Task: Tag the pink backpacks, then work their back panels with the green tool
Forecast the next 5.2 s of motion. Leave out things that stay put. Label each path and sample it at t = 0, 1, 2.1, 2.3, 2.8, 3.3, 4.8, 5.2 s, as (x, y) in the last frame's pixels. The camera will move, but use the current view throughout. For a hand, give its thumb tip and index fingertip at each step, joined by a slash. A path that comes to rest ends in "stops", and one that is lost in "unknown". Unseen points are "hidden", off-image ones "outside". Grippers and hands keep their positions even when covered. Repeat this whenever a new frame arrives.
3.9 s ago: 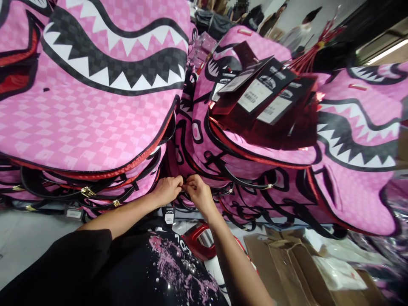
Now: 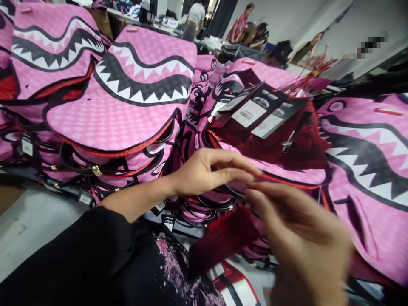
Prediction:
red foil hang tag with black barcode card: (223, 241) (181, 181) (181, 190) (181, 186) (183, 189) (186, 181) (190, 181) (191, 180)
left hand: (256, 176)/(258, 178) (184, 166)/(190, 168) (189, 184)/(195, 170) (185, 183)/(196, 172) (186, 185)/(198, 188) (191, 175)/(193, 176) (191, 173)/(193, 177) (189, 171)/(190, 179)

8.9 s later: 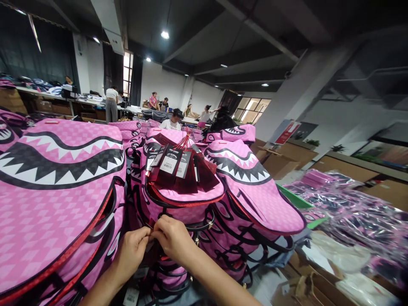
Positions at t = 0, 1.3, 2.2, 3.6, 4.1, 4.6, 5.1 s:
red foil hang tag with black barcode card: (150, 249) (146, 251) (138, 236) stops
red foil hang tag with black barcode card: hidden hidden hidden (274, 285) outside outside (214, 298)
left hand: (147, 236)/(153, 241) (151, 235)/(155, 239) (200, 133)/(193, 126) (274, 242)/(277, 230) (212, 282)/(215, 288) (210, 288)/(205, 288) (218, 285)/(213, 282)
right hand: (155, 231)/(154, 235) (156, 236)/(155, 238) (194, 142)/(191, 146) (269, 264)/(266, 260) (213, 293)/(209, 297) (221, 285)/(217, 276) (221, 286)/(219, 287)

